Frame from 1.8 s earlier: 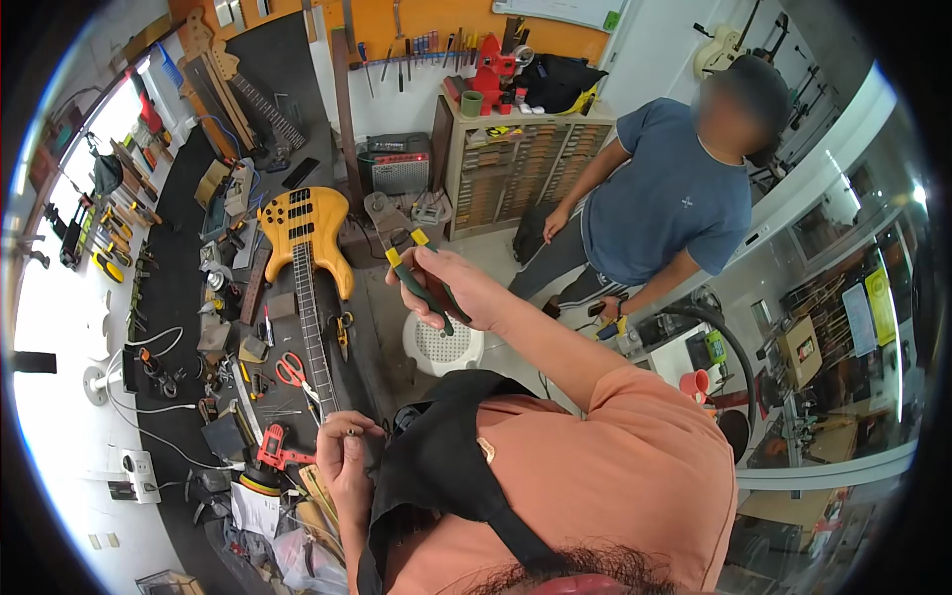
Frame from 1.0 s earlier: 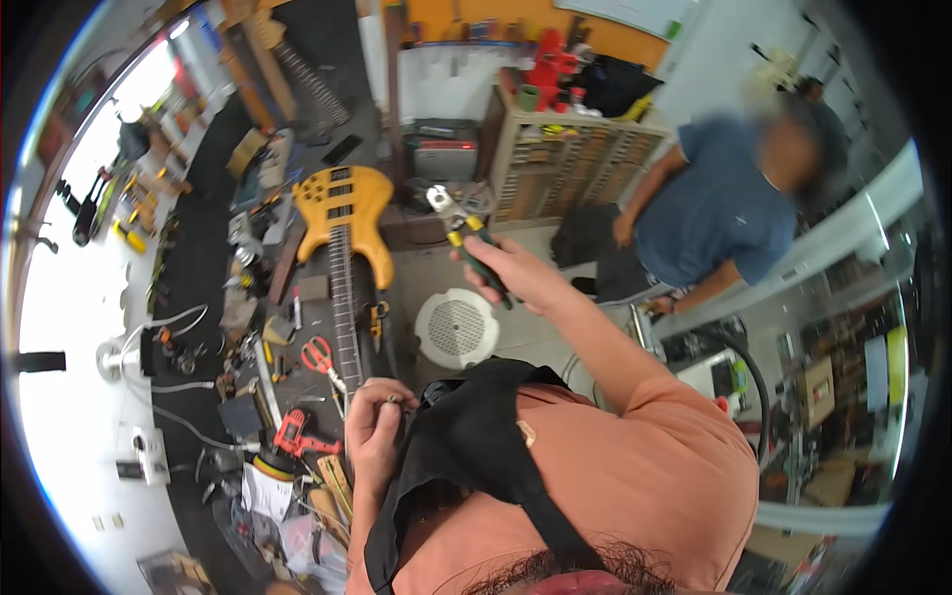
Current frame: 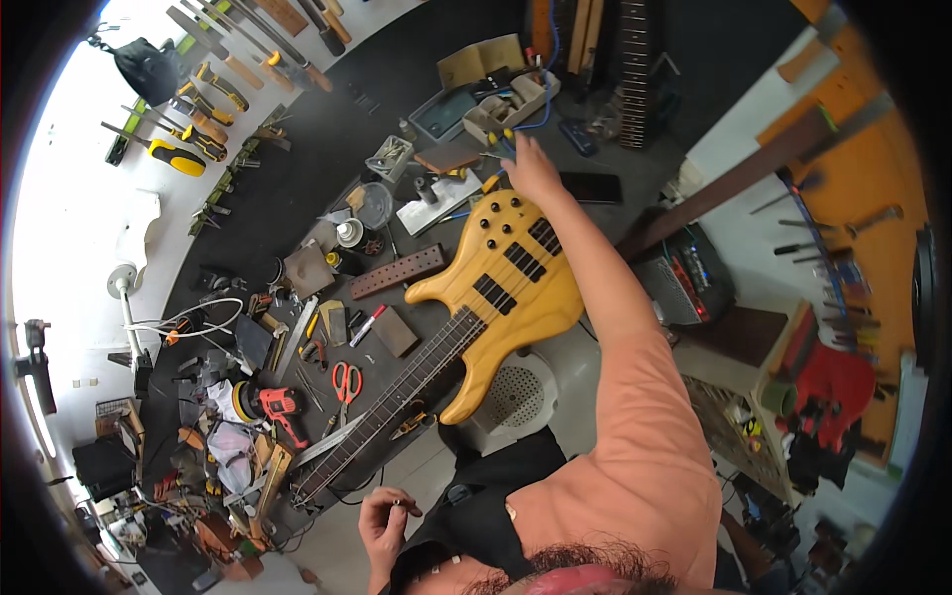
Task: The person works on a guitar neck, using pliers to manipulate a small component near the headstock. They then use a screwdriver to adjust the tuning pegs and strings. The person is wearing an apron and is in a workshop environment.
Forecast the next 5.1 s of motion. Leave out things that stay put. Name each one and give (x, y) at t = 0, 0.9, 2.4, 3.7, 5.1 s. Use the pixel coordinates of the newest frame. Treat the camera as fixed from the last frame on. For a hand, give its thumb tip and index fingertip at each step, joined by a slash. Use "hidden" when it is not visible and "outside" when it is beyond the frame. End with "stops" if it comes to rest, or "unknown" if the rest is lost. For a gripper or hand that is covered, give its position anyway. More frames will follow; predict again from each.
small cylindrical metal nut: (402, 503) (431, 455) (471, 585) (478, 580) (274, 511)
left hand: (400, 508)/(397, 500) (429, 453)/(435, 451) (467, 584)/(473, 574) (474, 591)/(481, 579) (201, 475)/(198, 471)
right hand: (503, 161)/(518, 132) (529, 249)/(532, 230) outside/(471, 593) (482, 579)/(477, 579) (272, 511)/(274, 510)

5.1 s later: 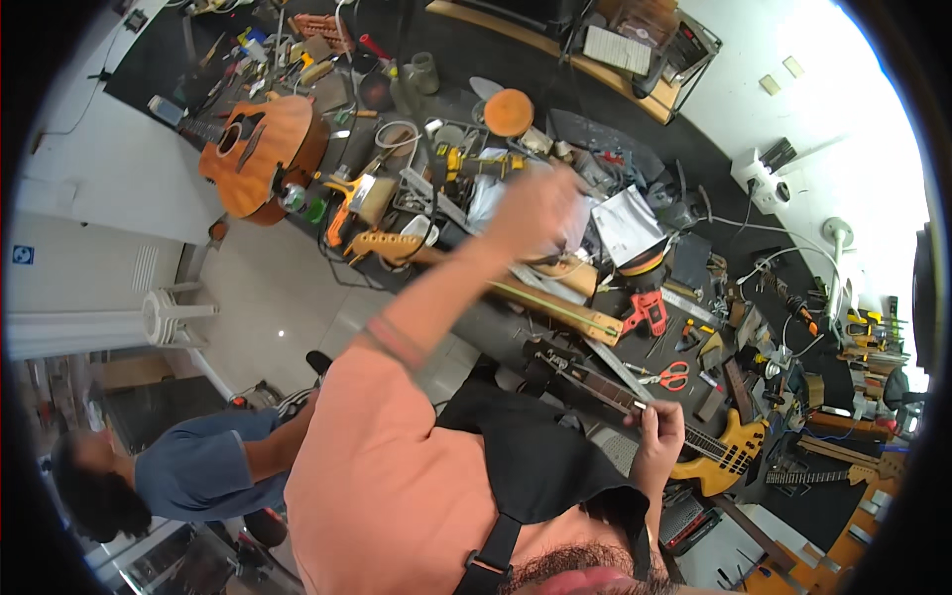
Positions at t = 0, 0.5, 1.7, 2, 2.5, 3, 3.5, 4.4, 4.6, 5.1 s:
green-handled cutters with silver jaws: hidden hidden (502, 309) (490, 353) (475, 370) (433, 337) (383, 304) (331, 349) (315, 363) (315, 363)
small cylindrical metal nut: (640, 406) (631, 452) (615, 407) (601, 405) (595, 404) (594, 405) (606, 403) (656, 417) (665, 439) (676, 462)
left hand: (572, 204)/(571, 194) (470, 147)/(465, 144) (484, 307)/(485, 282) (474, 358)/(474, 334) (463, 373)/(461, 346) (407, 331)/(414, 306) (361, 298)/(367, 282) (561, 362)/(565, 350) (657, 441)/(673, 430) (672, 462)/(675, 455)
right hand: (647, 409)/(647, 409) (634, 454)/(640, 459) (618, 412)/(623, 411) (605, 412)/(611, 411) (600, 411)/(606, 410) (600, 409)/(605, 409) (609, 412)/(604, 397) (669, 412)/(649, 411) (675, 427)/(647, 427) (677, 468)/(680, 459)

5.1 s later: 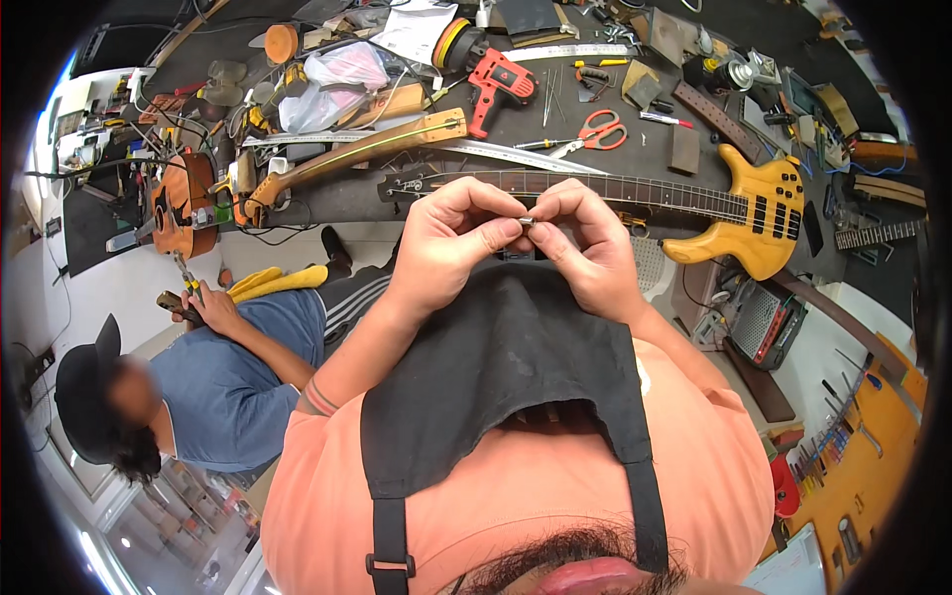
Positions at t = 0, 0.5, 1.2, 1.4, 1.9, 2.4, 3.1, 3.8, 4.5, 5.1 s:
small cylindrical metal nut: (525, 222) (535, 228) (521, 244) (517, 243) (518, 242) (529, 233) (517, 230) (506, 227) (481, 226) (436, 177)
L-shaped hex key: hidden hidden hidden hidden hidden hidden hidden hidden (403, 175) (389, 190)
left hand: (514, 224)/(517, 212) (525, 233)/(528, 223) (511, 247)/(512, 242) (508, 247)/(507, 244) (510, 248)/(509, 239) (513, 245)/(515, 236) (434, 189)/(435, 185) (490, 235)/(483, 229) (399, 177)/(393, 181) (378, 234)/(370, 236)
right hand: (532, 231)/(535, 216) (539, 238)/(547, 227) (532, 250)/(535, 239) (527, 248)/(530, 238) (526, 245)/(536, 238) (534, 238)/(543, 247) (529, 242)/(535, 240) (505, 229)/(510, 228) (483, 227)/(489, 228) (433, 191)/(439, 176)

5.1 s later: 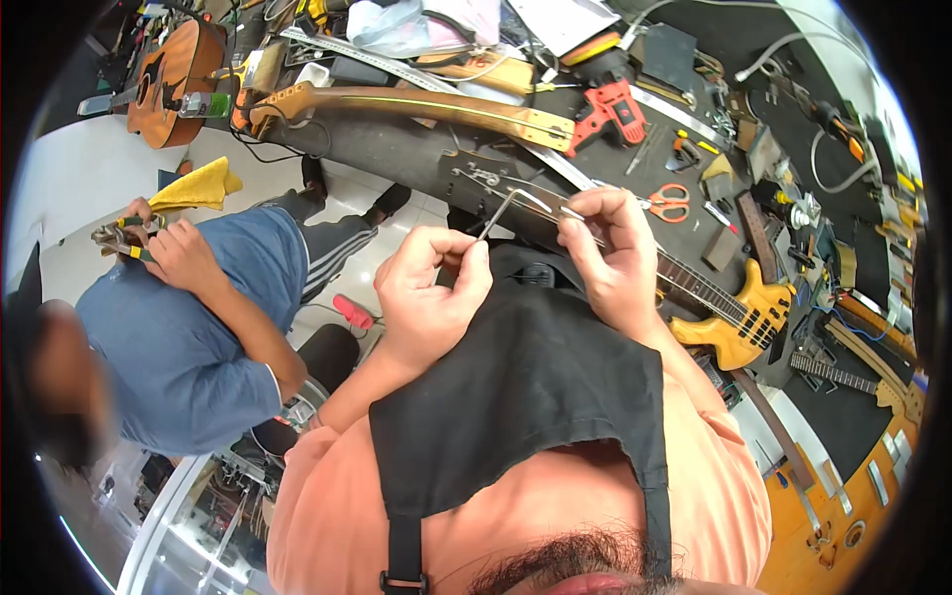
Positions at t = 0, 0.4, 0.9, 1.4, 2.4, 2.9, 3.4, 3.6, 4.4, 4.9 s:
small cylindrical metal nut: (571, 214) (630, 276) (660, 318) (653, 314) (628, 342) (627, 335) (617, 336) (611, 334) (623, 329) (589, 297)
L-shaped hex key: (510, 198) (580, 246) (623, 305) (644, 317) (624, 350) (623, 336) (621, 335) (620, 335) (617, 334) hidden
left hand: (474, 244)/(464, 243) (545, 305)/(536, 307) (606, 338)/(621, 303) (621, 339)/(642, 310) (616, 356)/(623, 348) (616, 346)/(621, 340) (603, 345)/(614, 339) (599, 344)/(607, 335) (608, 340)/(611, 333) (571, 291)/(574, 288)
right hand: (562, 228)/(574, 214) (615, 285)/(637, 273) (649, 320)/(672, 319) (644, 324)/(662, 320) (619, 348)/(639, 347) (622, 342)/(638, 338) (615, 345)/(628, 340) (611, 343)/(623, 339) (627, 337)/(637, 327) (595, 311)/(596, 313)

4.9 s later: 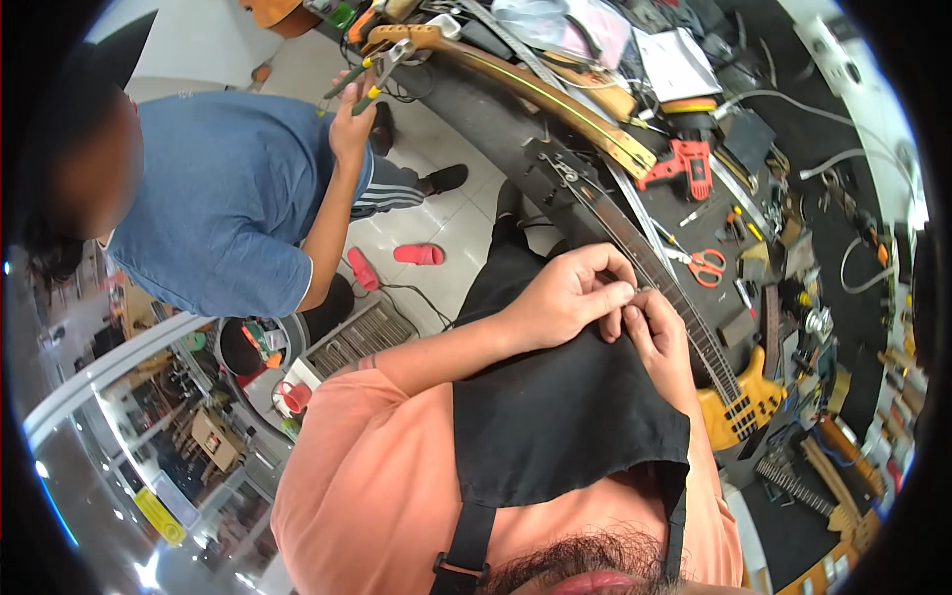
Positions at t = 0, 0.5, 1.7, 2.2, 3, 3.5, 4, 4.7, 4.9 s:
small cylindrical metal nut: (630, 294) (603, 267) (464, 158) (544, 210) (704, 348) (695, 354) (690, 353) (706, 357) (706, 358)
L-shaped hex key: hidden hidden (481, 181) (666, 249) (695, 318) (689, 330) (698, 339) (698, 336) (704, 331)
left hand: (622, 276)/(624, 276) (530, 153)/(538, 145) (477, 182)/(479, 180) (652, 229)/(649, 229) (697, 330)/(689, 331) (687, 350)/(684, 345) (679, 354)/(688, 349) (691, 351)/(694, 345) (699, 350)/(696, 342)
right hand: (629, 312)/(628, 316) (606, 281)/(608, 289) unknown

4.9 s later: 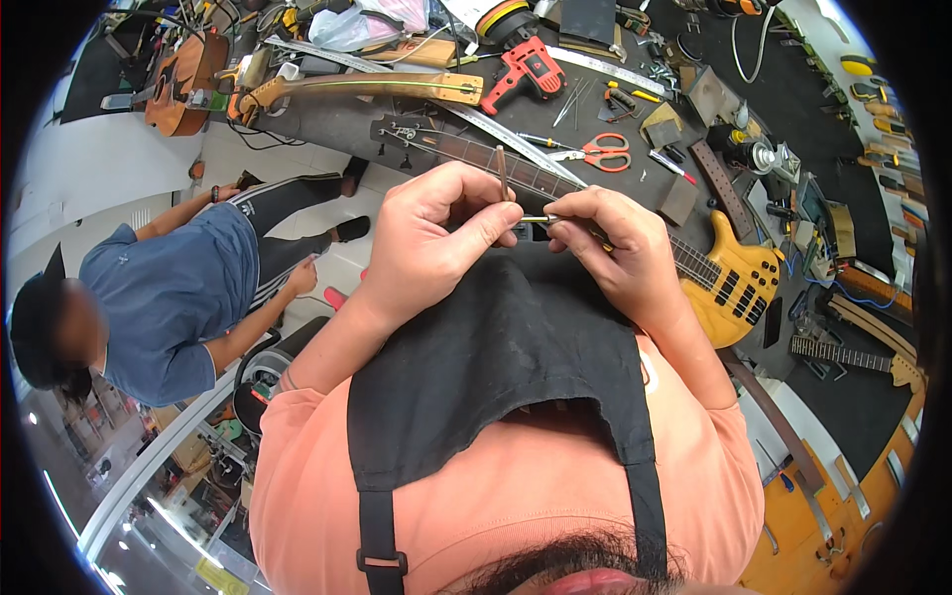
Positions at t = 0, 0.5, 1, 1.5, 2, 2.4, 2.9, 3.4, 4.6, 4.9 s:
small cylindrical metal nut: (550, 219) (549, 213) (541, 197) (435, 149) (426, 141) (426, 141) (427, 137) (426, 143) hidden hidden
L-shaped hex key: (504, 187) (514, 179) (525, 193) (419, 138) (417, 135) (417, 137) (412, 134) (406, 128) (426, 135) (425, 136)
left hand: (511, 210)/(504, 203) (524, 195)/(516, 196) (506, 215)/(522, 199) (414, 139)/(413, 132) (418, 132)/(416, 123) (417, 132)/(415, 124) (405, 128)/(406, 124) (408, 127)/(411, 125) (415, 138)/(412, 132) (416, 138)/(414, 133)
right hand: (556, 232)/(555, 212) (558, 224)/(560, 207) (545, 207)/(547, 190) (452, 163)/(448, 134) (493, 173)/(488, 148) (480, 167)/(469, 142) (438, 154)/(433, 130) (427, 150)/(428, 136) (441, 148)/(455, 133) (441, 146)/(453, 139)

